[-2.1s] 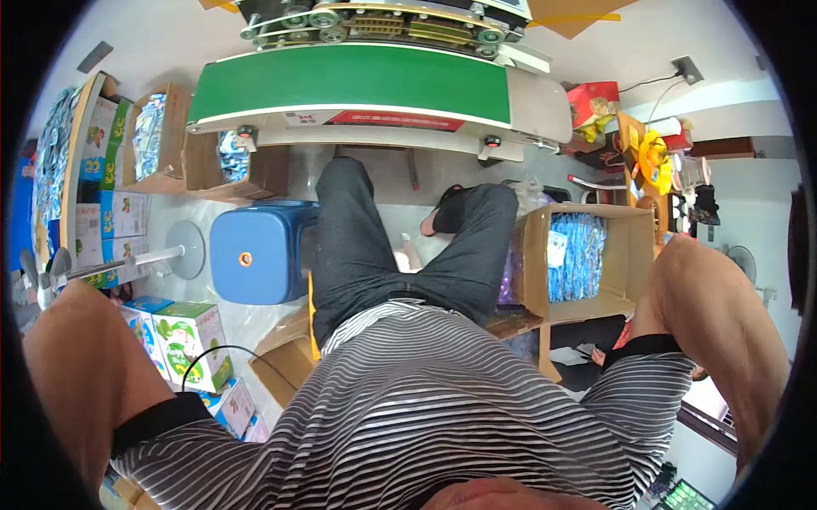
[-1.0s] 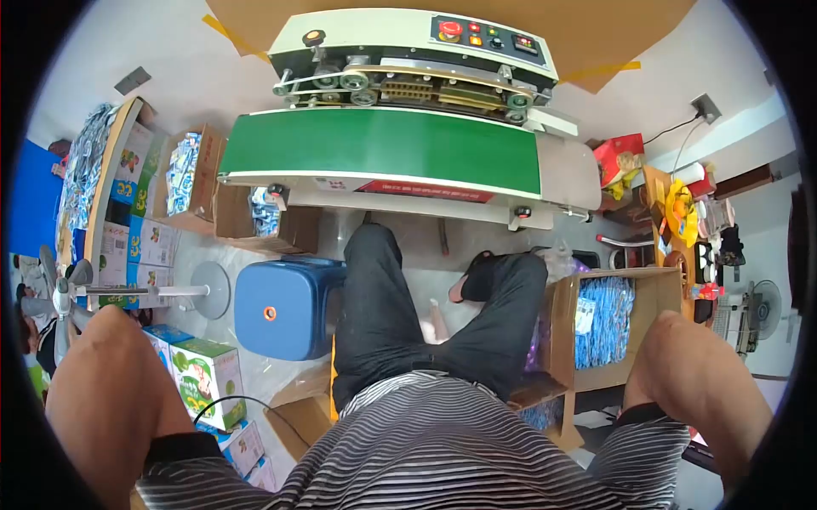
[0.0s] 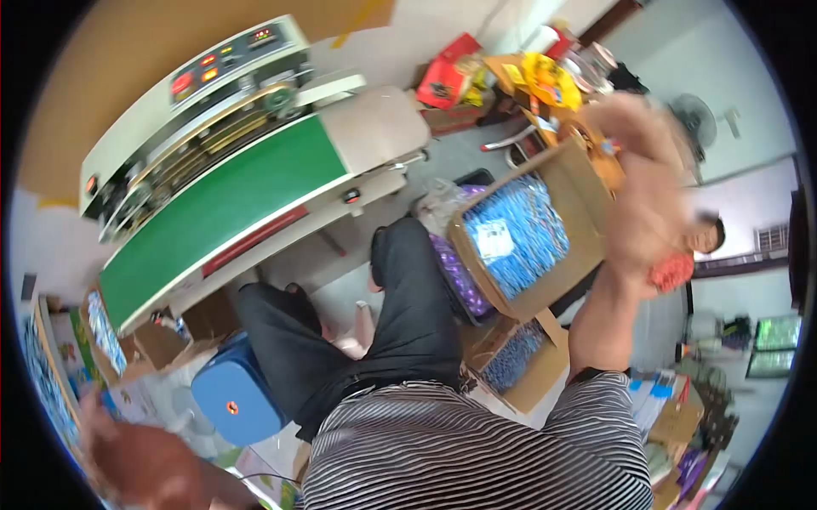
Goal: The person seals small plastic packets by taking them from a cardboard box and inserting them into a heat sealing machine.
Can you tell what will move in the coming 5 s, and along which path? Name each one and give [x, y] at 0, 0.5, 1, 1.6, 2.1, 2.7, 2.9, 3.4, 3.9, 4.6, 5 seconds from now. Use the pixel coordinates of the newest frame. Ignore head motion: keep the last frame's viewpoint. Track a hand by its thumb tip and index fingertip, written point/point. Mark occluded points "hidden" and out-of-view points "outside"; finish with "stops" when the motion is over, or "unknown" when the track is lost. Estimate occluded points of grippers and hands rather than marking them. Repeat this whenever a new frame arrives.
stack of blue-edged plastic packets: [493, 240] [494, 234] [485, 236] [478, 228] [314, 280] [287, 205] [265, 180] [256, 175] [243, 174] [231, 174] [245, 165]
small blue-edged plastic packet: hidden hidden hidden hidden hidden hidden [295, 152] [323, 114] [306, 111] [194, 154] [194, 154]
small blue-edged plastic packet: hidden hidden hidden hidden hidden hidden hidden hidden hidden [247, 166] [312, 107]
left hand: [171, 430]/[135, 362] [299, 332]/[260, 309] unknown
right hand: [577, 151]/[575, 123] [491, 239]/[507, 233] [478, 250]/[499, 233] [470, 239]/[469, 217] [318, 291]/[319, 243] [312, 215]/[306, 207] [304, 173]/[300, 170] [323, 121]/[320, 122] [306, 116]/[306, 119] [258, 152]/[261, 159] [318, 111]/[318, 116]

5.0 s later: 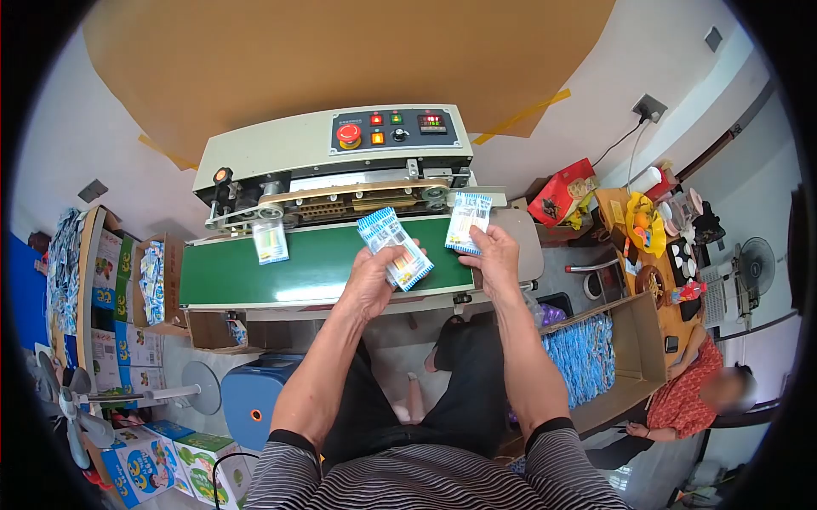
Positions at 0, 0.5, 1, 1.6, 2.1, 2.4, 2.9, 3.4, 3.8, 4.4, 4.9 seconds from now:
stack of blue-edged plastic packets: [393, 247] [384, 244] [382, 241] [391, 241] [381, 238] [391, 238] [397, 241] [383, 237] [395, 243] [416, 241] hidden
small blue-edged plastic packet: [468, 222] [436, 219] [327, 235] [327, 235] hidden hidden hidden hidden hidden hidden hidden
small blue-edged plastic packet: hidden hidden [408, 243] [464, 219] [416, 224] [338, 232] [338, 232] [338, 232] hidden hidden hidden
small blue-edged plastic packet: hidden hidden hidden hidden hidden [412, 238] [457, 218] [369, 209] [369, 209] [369, 209] hidden
small blue-edged plastic packet: hidden hidden hidden hidden hidden hidden hidden hidden [463, 219] [431, 218] [314, 235]
left hand: [406, 245]/[408, 236] [403, 244]/[394, 232] [403, 240]/[395, 232] [409, 242]/[403, 235] [402, 239]/[392, 234] [408, 237]/[403, 233] [406, 237]/[409, 235] [397, 235]/[392, 232] [399, 232]/[406, 233] [412, 237]/[421, 239] [434, 235]/[435, 241]
right hand: [471, 226]/[466, 227] [442, 221]/[440, 224] [419, 248]/[413, 247] [470, 225]/[469, 225] [433, 224]/[431, 224] [422, 247]/[416, 245] [459, 225]/[460, 225] [428, 230]/[425, 230] [469, 226]/[463, 226] [444, 222]/[440, 225] [459, 226]/[449, 228]

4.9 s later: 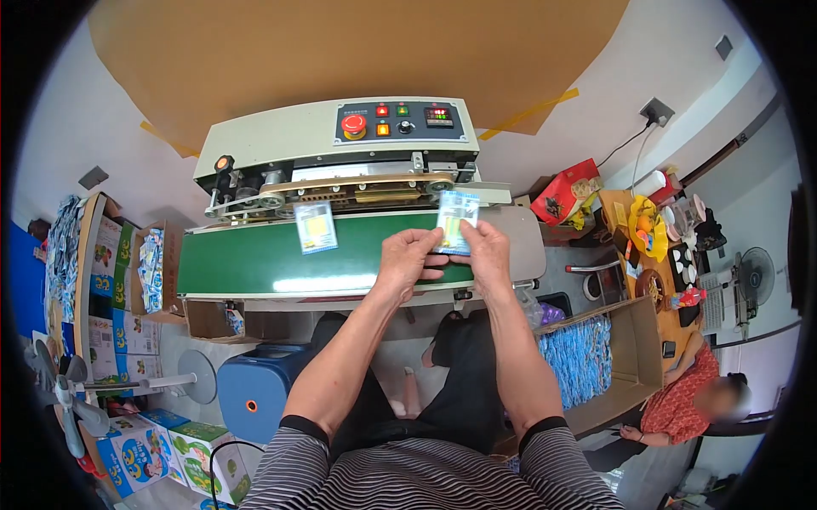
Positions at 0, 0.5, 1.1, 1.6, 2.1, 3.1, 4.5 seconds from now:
small blue-edged plastic packet: [456, 222] [454, 216] [362, 241] [362, 241] hidden hidden hidden
left hand: [437, 230]/[438, 236] [427, 232]/[427, 242] [417, 258]/[418, 269] [465, 371]/[463, 375] [480, 401]/[470, 397] [482, 403]/[471, 397] [552, 373]/[550, 355]
right hand: [463, 222]/[453, 224] [460, 214]/[453, 217] [468, 252]/[462, 250] [608, 358]/[614, 356] [593, 344]/[606, 330] [593, 330]/[598, 317] [616, 352]/[615, 345]

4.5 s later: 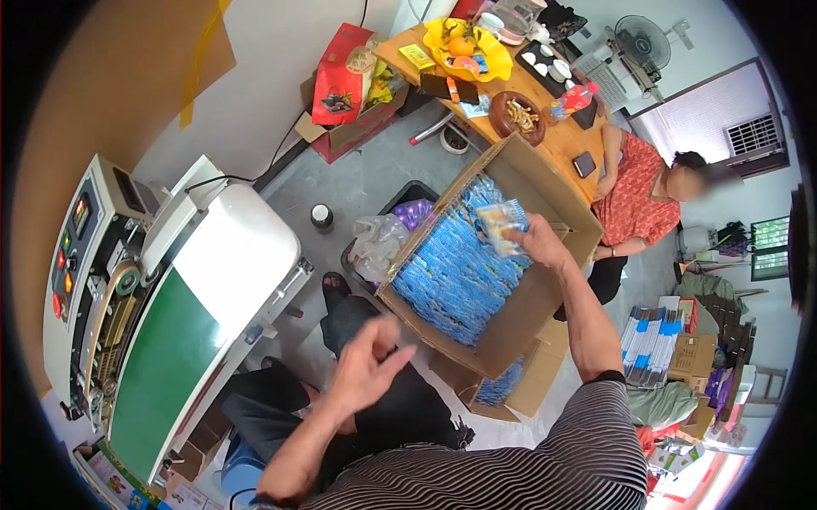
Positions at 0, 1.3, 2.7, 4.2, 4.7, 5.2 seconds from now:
bunch of blue-edged plastic packets: [503, 227] [268, 425] [259, 451] [195, 437] [191, 435] [166, 431]
small blue-edged plastic packet: hidden hidden hidden [147, 308] [143, 311] [113, 402]
left hand: [410, 355]/[395, 330] [289, 439]/[276, 422] [285, 463]/[265, 438] [216, 446]/[196, 421] [210, 445]/[191, 418] [185, 438]/[166, 417]
right hand: [506, 236]/[501, 225] [289, 429]/[275, 407] [289, 452]/[278, 437] [148, 294]/[153, 286] [140, 302]/[146, 295] [162, 411]/[164, 396]

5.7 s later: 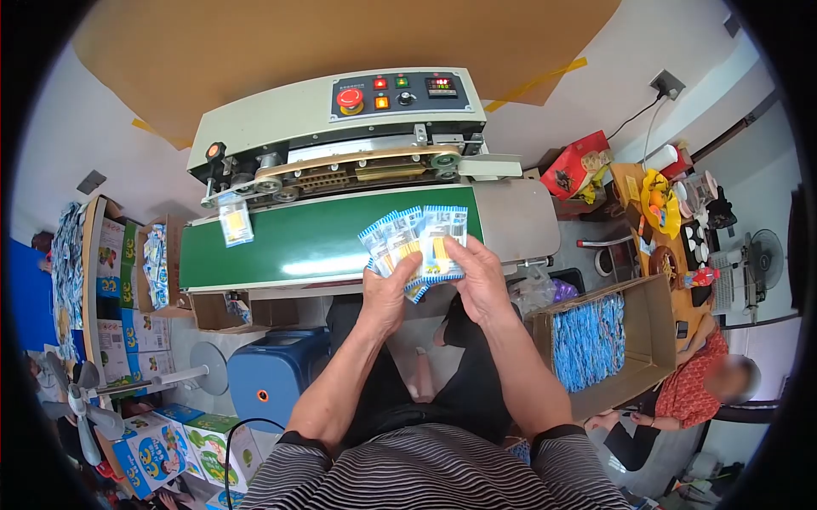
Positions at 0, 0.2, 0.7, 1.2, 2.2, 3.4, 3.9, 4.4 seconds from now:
bunch of blue-edged plastic packets: [402, 247] [402, 236] [395, 236] [390, 229] [396, 232] [412, 221] [411, 215] [421, 219]
small blue-edged plastic packet: [444, 242] [449, 231] [473, 215] [468, 189] [269, 213] hidden hidden hidden
small blue-edged plastic packet: hidden hidden hidden hidden [467, 215] [306, 206] [306, 206] hidden
small blue-edged plastic packet: hidden hidden hidden hidden hidden [473, 199] [451, 188] [331, 202]
left hand: [418, 254]/[414, 238] [420, 246]/[414, 231] [410, 244]/[400, 227] [404, 236]/[393, 221] [412, 236]/[407, 221] [429, 218]/[426, 210] [430, 212]/[424, 204] [440, 214]/[436, 205]
right hand: [451, 241]/[438, 236] [457, 230]/[444, 222] [477, 217]/[465, 211] [470, 188]/[461, 184] [464, 217]/[454, 214] [473, 203]/[462, 201] [456, 186]/[446, 187] [476, 192]/[464, 197]

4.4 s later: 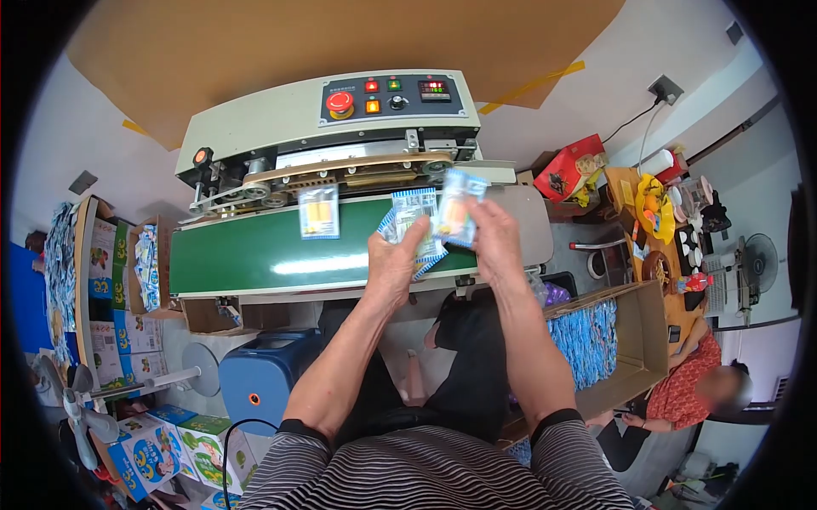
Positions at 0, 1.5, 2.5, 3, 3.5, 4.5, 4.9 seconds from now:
small blue-edged plastic packet: [460, 207] [221, 226] hidden hidden hidden hidden hidden
small blue-edged plastic packet: hidden [438, 199] [221, 228] hidden hidden hidden hidden
small blue-edged plastic packet: hidden hidden [455, 194] [364, 223] [364, 223] hidden hidden
left hand: [431, 224]/[427, 215] [419, 217]/[407, 208] [421, 217]/[420, 214] [399, 238]/[402, 236] [485, 321]/[485, 322] [513, 381]/[518, 368] [516, 380]/[520, 368]
right hand: [469, 202]/[456, 206] [445, 187]/[439, 192] [469, 193]/[459, 197] [423, 195]/[417, 201] [592, 326]/[590, 321] [605, 358]/[612, 339] [599, 352]/[608, 336]

